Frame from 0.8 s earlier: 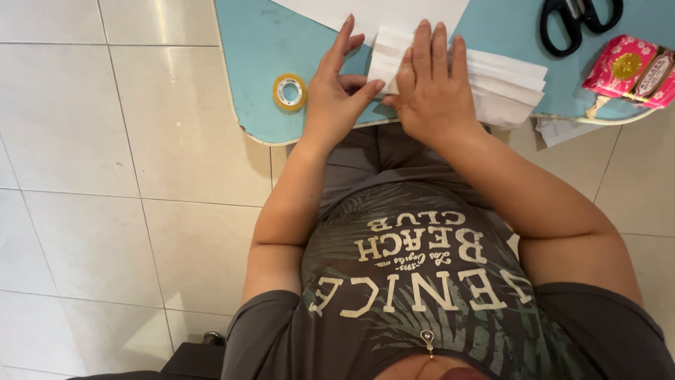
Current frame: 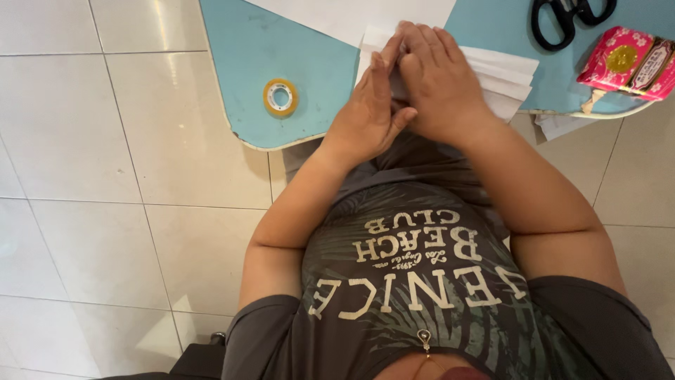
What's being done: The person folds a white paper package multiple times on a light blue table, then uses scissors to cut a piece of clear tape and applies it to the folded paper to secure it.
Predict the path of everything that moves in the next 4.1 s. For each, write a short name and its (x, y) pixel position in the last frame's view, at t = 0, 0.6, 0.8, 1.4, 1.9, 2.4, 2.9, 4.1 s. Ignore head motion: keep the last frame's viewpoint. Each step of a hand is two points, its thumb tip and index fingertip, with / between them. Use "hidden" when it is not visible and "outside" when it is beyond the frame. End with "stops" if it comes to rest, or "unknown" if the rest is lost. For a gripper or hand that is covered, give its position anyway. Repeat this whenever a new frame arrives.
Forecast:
white pleated paper package: (443, 72) (444, 84) (443, 84) (440, 68) (439, 41) (439, 36) (449, 51) (444, 44)
left hand: (418, 109)/(380, 46) (405, 108)/(408, 58) (396, 101)/(414, 58) (395, 93)/(404, 50) (382, 81)/(397, 28) (376, 77)/(395, 31) (388, 83)/(390, 41) (391, 77)/(391, 30)
right hand: (392, 96)/(406, 57) (519, 96)/(538, 87) (517, 90)/(533, 84) (419, 92)/(418, 84) (434, 68)/(434, 65) (425, 74)/(425, 34) (428, 75)/(420, 34) (414, 33)/(405, 29)

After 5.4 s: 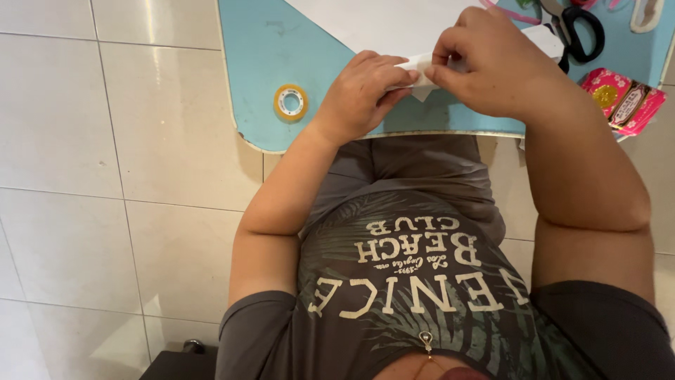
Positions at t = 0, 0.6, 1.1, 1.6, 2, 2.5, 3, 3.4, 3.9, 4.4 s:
white pleated paper package: (462, 61) (464, 63) (465, 63) (463, 66) (462, 65) (449, 59) (422, 92) (394, 81) (395, 86) (398, 110)
left hand: (408, 92)/(409, 76) (410, 93)/(416, 74) (409, 93)/(417, 74) (410, 94)/(414, 74) (407, 100)/(420, 85) (388, 132)/(358, 92) (414, 125)/(384, 57) (388, 72)/(334, 14) (388, 89)/(354, 40) (392, 97)/(383, 66)
right hand: (429, 73)/(445, 67) (431, 76)/(439, 71) (428, 79)/(446, 76) (434, 82)/(480, 58) (450, 94)/(467, 51) (455, 82)/(444, 71) (429, 118)/(438, 80) (405, 80)/(445, 4) (411, 91)/(431, 29) (414, 96)/(414, 61)

